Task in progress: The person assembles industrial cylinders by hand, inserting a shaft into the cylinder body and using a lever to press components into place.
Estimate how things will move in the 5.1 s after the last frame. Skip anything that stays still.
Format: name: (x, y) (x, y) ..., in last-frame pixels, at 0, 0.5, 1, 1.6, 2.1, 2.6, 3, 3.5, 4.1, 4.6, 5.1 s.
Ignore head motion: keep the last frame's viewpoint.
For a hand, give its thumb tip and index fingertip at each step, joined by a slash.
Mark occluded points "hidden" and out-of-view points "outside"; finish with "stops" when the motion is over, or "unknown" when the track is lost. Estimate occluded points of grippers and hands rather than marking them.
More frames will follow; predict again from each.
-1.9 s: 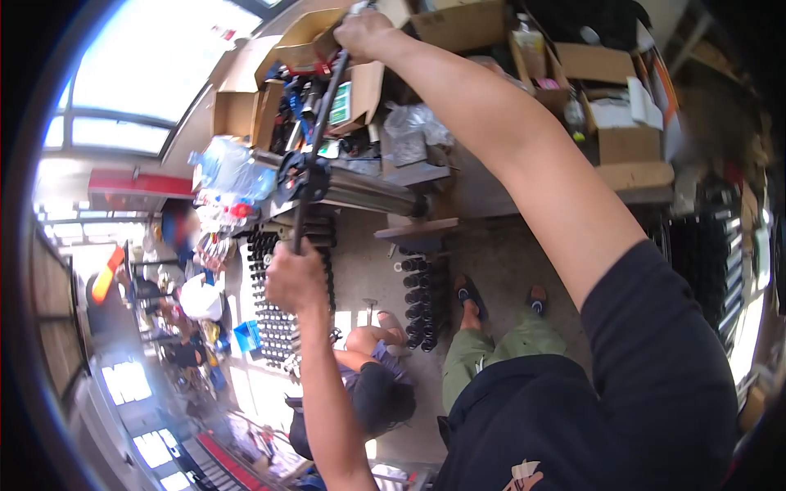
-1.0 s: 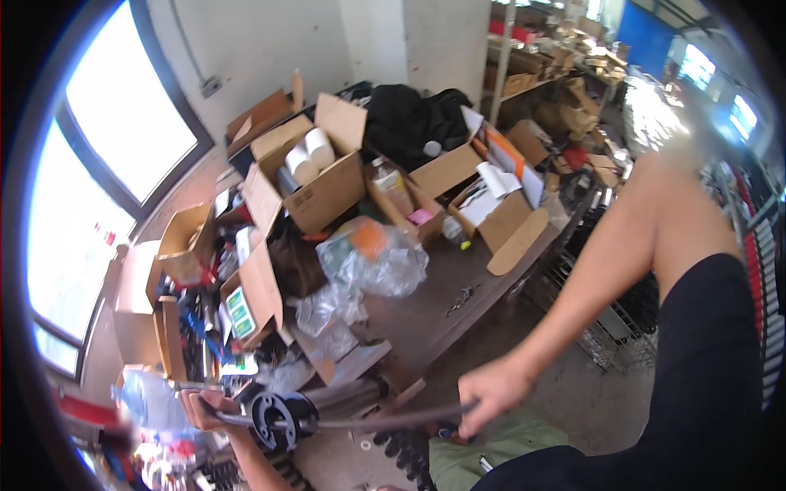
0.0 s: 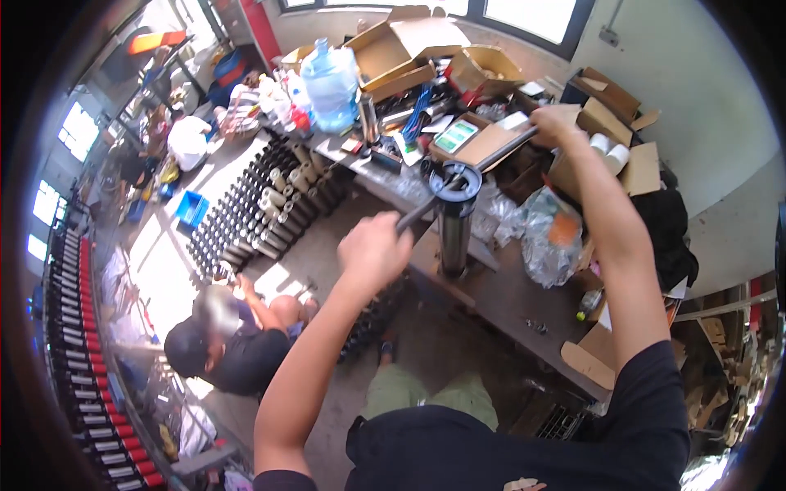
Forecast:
steel cylinder with black end caps: (454, 223) (446, 222) (463, 233) (453, 229) (446, 283) (470, 277) (453, 282) (447, 271) (431, 263) (422, 254) (422, 251)
long dark metal lever rod: (472, 171) (484, 179) (501, 218) (488, 232) (537, 344) (520, 327) (538, 314) (532, 308) stops
left hand: (402, 230)/(392, 230) (391, 158)/(375, 158) (440, 162)/(431, 149) (436, 156)/(403, 122) (430, 283)/(472, 282) (436, 252)/(490, 273) (431, 251)/(470, 272) (427, 246)/(469, 264) (407, 244)/(455, 268) (401, 225)/(438, 259) (396, 227)/(441, 255)
right hand: (532, 135)/(538, 134) (577, 201)/(587, 195) (594, 287)/(608, 294) (560, 320)/(568, 323) (532, 407)/(527, 425) (488, 378)/(482, 389) (504, 339)/(497, 346) (479, 381)/(476, 386) (468, 380)/(469, 383) (469, 391)/(470, 396) (460, 381)/(459, 383)

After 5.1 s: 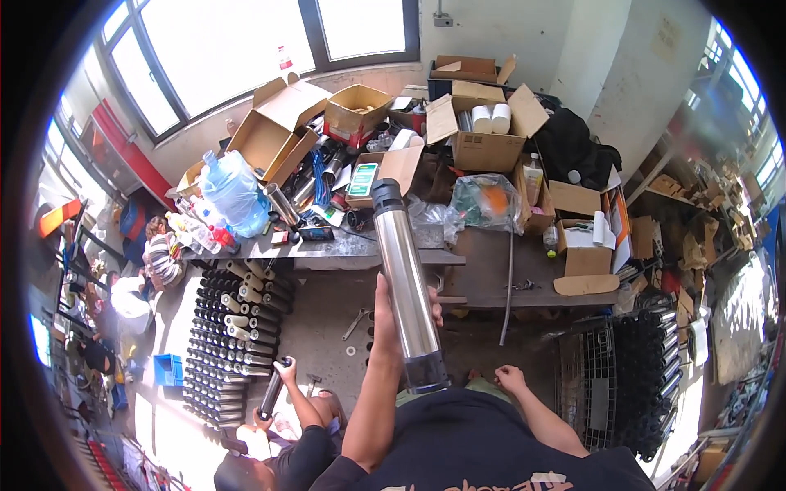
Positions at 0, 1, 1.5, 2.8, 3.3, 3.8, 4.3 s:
steel cylinder with black end caps: (405, 282) (416, 287) (424, 278) (427, 271) (435, 268) (432, 264) (466, 269)
left hand: (374, 277)/(421, 277) (395, 280)/(434, 283) (403, 271)/(448, 254) (406, 261)/(436, 274) (415, 259)/(447, 277) (409, 258)/(452, 271) (432, 268)/(469, 268)
right hand: (496, 371)/(496, 372) (504, 389)/(504, 392) (508, 414)/(511, 418) (503, 375)/(504, 378) (513, 389)/(515, 390) (510, 402)/(515, 403) (533, 418)/(531, 422)

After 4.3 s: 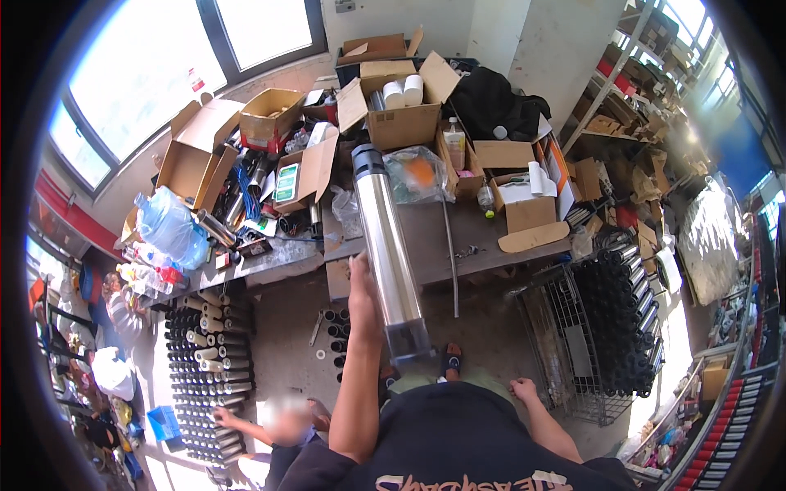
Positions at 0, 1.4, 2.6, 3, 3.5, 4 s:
steel cylinder with black end caps: (387, 252) (379, 273) (655, 347) hidden hidden hidden
long dark metal lever rod: (450, 245) (450, 245) (450, 245) (450, 245) (464, 264) (454, 247)
steel cylinder with black end caps: hidden hidden hidden hidden (377, 432) (394, 422)
left hand: (351, 260)/(391, 250) (355, 277)/(404, 285) (487, 312)/(478, 309) (374, 422)/(375, 428) (387, 423)/(376, 432) (395, 427)/(403, 434)
right hand: (512, 381)/(511, 385) (489, 375)/(489, 377) (645, 352)/(648, 356) (602, 343)/(608, 343) (485, 292)/(489, 293) (478, 288)/(479, 300)

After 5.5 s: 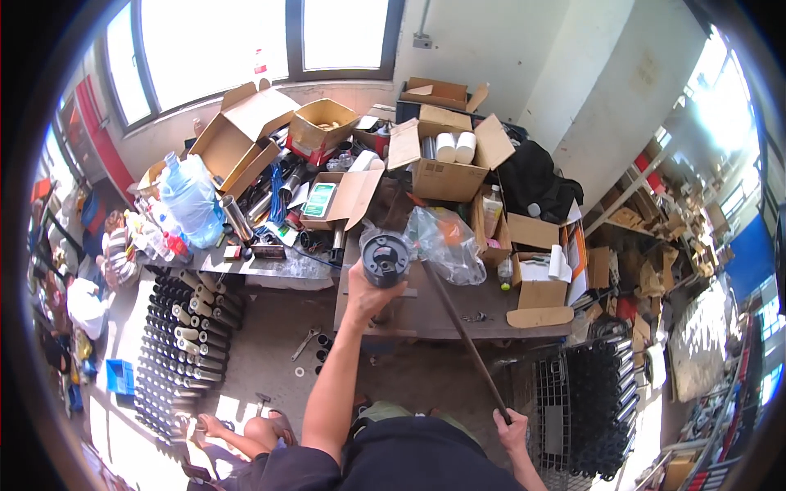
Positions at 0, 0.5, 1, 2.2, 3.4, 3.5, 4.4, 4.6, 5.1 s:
long dark metal lever rod: (464, 335) (487, 292) (416, 295) (477, 184) (278, 201) (294, 190) (351, 309) (342, 319) (340, 299)
steel cylinder with black end caps: (384, 280) (381, 289) (355, 302) (412, 285) (379, 291) (379, 292) (360, 272) (364, 277) (365, 282)
left hand: (405, 282)/(393, 262) (398, 289)/(399, 264) (382, 273)/(363, 248) (405, 305)/(411, 329) (258, 257)/(257, 249) (262, 252)/(260, 246) (294, 218)/(288, 228) (295, 210)/(292, 224) (364, 186)/(357, 190)
right hand: (497, 413)/(502, 421) (563, 343)/(569, 345) (461, 446)/(440, 415) (389, 129)/(395, 133) (480, 222)/(475, 223) (485, 223)/(482, 219) (468, 356)/(489, 371) (453, 380)/(478, 390) (320, 412)/(322, 437)

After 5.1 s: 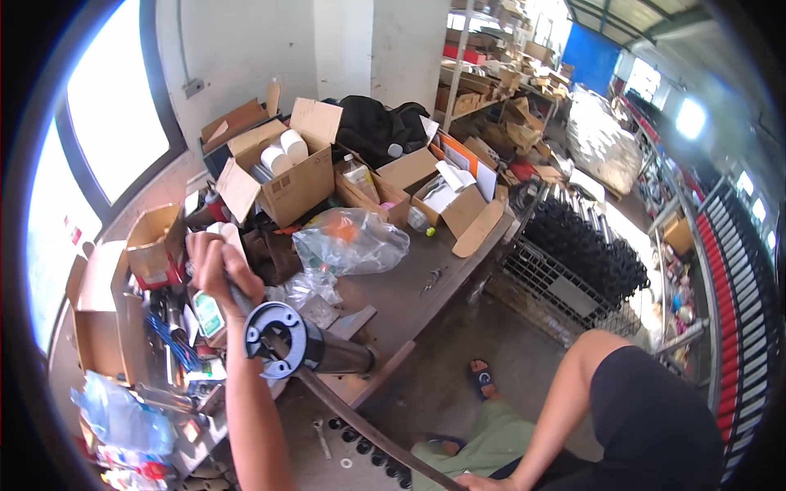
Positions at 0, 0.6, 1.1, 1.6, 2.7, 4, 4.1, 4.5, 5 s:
long dark metal lever rod: (313, 383) (299, 374) (245, 348) (168, 382) (330, 295) (429, 246) (475, 274) (471, 319) (410, 314)
steel cylinder with black end caps: (329, 352) (322, 364) (328, 368) (312, 388) (336, 341) (317, 344) (398, 366) (430, 327) (389, 384)
left hand: (228, 248)/(225, 259) outside (314, 487)/outside outside (203, 326)/(189, 326) (301, 326)/(324, 319) (333, 357)/(350, 337) (428, 377)/(465, 300) (365, 418)/(393, 367)
right hand: outside (272, 302)/(256, 267) (235, 255)/(224, 250) (262, 234)/(249, 233) (442, 222)/(452, 205) (466, 202)/(472, 199) (500, 226)/(506, 226) (481, 340)/(495, 342) (431, 344)/(437, 347)

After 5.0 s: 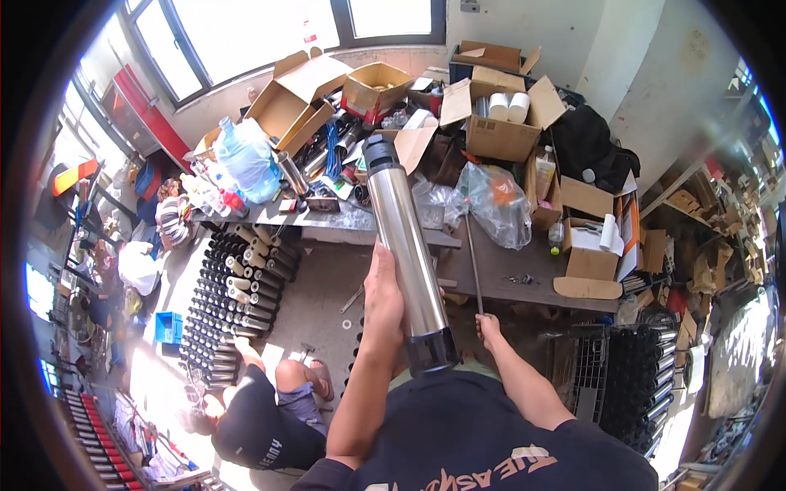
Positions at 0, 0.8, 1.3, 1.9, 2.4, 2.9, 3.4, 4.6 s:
steel cylinder with black end caps: (405, 252) (434, 261) (428, 251) (419, 258) (421, 255) (433, 260) (432, 251) (478, 257)
left hand: (377, 245)/(419, 252) (408, 252)/(451, 249) (374, 248)/(420, 236) (389, 246)/(439, 263) (392, 247)/(439, 258) (409, 247)/(451, 269) (409, 240)/(448, 251) (451, 251)/(492, 281)
right hand: (478, 313)/(478, 319) (495, 344)/(500, 347) (505, 361)/(509, 365) (508, 368)/(510, 372) (496, 376)/(498, 380) (505, 390)/(505, 395) (497, 380)/(501, 383) (505, 411)/(506, 414)

